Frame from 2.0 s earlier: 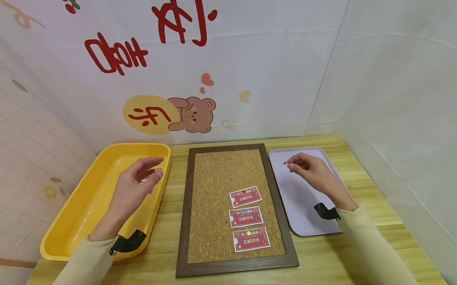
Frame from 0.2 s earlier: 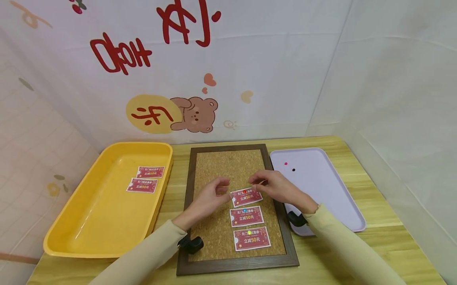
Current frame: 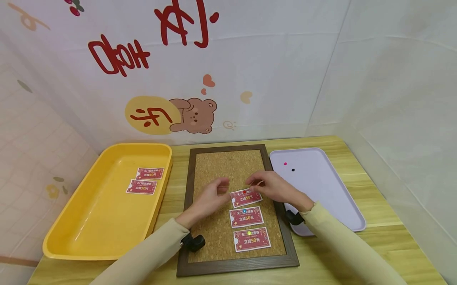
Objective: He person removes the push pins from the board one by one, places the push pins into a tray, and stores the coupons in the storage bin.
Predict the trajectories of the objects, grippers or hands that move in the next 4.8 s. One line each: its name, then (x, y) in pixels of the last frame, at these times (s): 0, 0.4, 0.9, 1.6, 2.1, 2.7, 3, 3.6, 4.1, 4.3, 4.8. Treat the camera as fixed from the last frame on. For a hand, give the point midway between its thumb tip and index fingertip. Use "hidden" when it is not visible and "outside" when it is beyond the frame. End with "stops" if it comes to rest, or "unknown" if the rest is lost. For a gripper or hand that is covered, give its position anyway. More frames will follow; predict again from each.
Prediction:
left hand: (230, 188) (232, 190) (234, 197) stops

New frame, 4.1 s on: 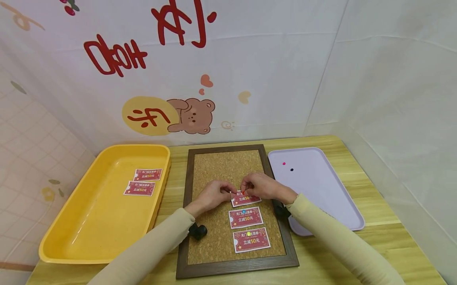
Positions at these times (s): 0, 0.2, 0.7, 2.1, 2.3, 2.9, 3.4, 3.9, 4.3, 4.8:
red coupon: (245, 198) (245, 198) (245, 198) (245, 197) (246, 197) (245, 197) (244, 197) (240, 189) (231, 184) (207, 184)
red push pin: (243, 192) (244, 193) (244, 192) (244, 192) (244, 192) (245, 192) (248, 191) (250, 187) (256, 182) (267, 179)
left hand: (235, 196) (235, 197) (235, 197) (234, 196) (234, 196) (234, 196) (234, 193) (227, 184) (218, 178) (193, 174)
right hand: (244, 195) (244, 194) (243, 195) (243, 194) (243, 194) (244, 194) (248, 192) (253, 188) (258, 184) (270, 181)

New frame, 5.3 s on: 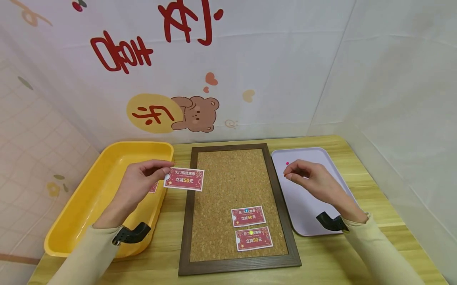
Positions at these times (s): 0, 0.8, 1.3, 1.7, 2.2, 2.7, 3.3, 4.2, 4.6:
red coupon: (184, 179) (147, 182) (138, 187) (134, 190) (135, 194) (136, 197) (140, 196) stops
red push pin: (284, 175) (294, 170) (298, 168) (298, 168) (299, 168) (301, 171) (297, 175) stops
left hand: (168, 168) (132, 173) (123, 180) (121, 183) (121, 186) (124, 189) (124, 194) (125, 173) (150, 171)
right hand: (288, 178) (298, 171) (301, 170) (301, 170) (302, 169) (304, 172) (302, 176) (304, 174) (297, 173)

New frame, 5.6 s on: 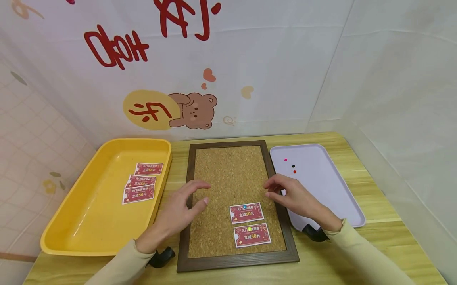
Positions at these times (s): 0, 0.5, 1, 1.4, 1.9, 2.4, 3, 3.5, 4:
left hand: (210, 194) (226, 206) (230, 209) (231, 207) (232, 209) stops
right hand: (265, 194) (255, 202) (248, 206) stops

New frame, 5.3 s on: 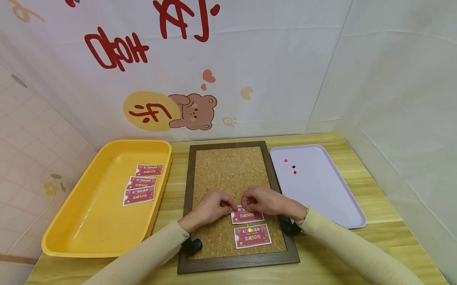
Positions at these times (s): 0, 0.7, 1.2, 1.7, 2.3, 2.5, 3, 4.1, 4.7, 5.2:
red coupon: (247, 214) (248, 213) (245, 209) (242, 205) (230, 198) (223, 196) (203, 192) (153, 190) (138, 191) (133, 197)
blue push pin: (246, 208) (247, 208) (250, 201) (255, 196) (264, 189) (270, 187) (280, 182) (297, 177) (304, 173) (304, 174)
left hand: (233, 211) (234, 210) (233, 206) (228, 199) (216, 191) (208, 189) (186, 185) (136, 183) (119, 186) (115, 191)
right hand: (246, 211) (248, 210) (251, 203) (256, 197) (267, 191) (273, 189) (283, 184) (299, 179) (306, 175) (307, 175)

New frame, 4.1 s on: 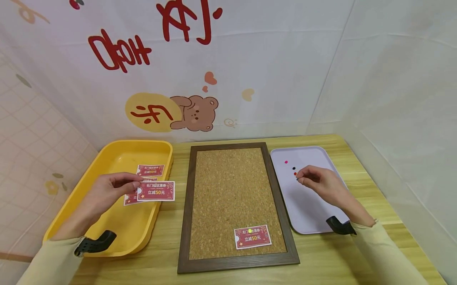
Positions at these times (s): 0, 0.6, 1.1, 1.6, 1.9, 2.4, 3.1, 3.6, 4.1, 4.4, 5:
red coupon: (156, 191) (140, 192) (135, 198) (133, 203) (136, 205) (138, 208) stops
left hand: (138, 183) (121, 186) (117, 192) (116, 198) (120, 200) (123, 203) (128, 184) (156, 180) (194, 198) (210, 208) (232, 228)
right hand: (299, 181) (306, 177) (307, 176) (304, 179) (304, 181) (302, 182) (302, 176) (294, 181) (278, 198) (268, 208) (256, 222)

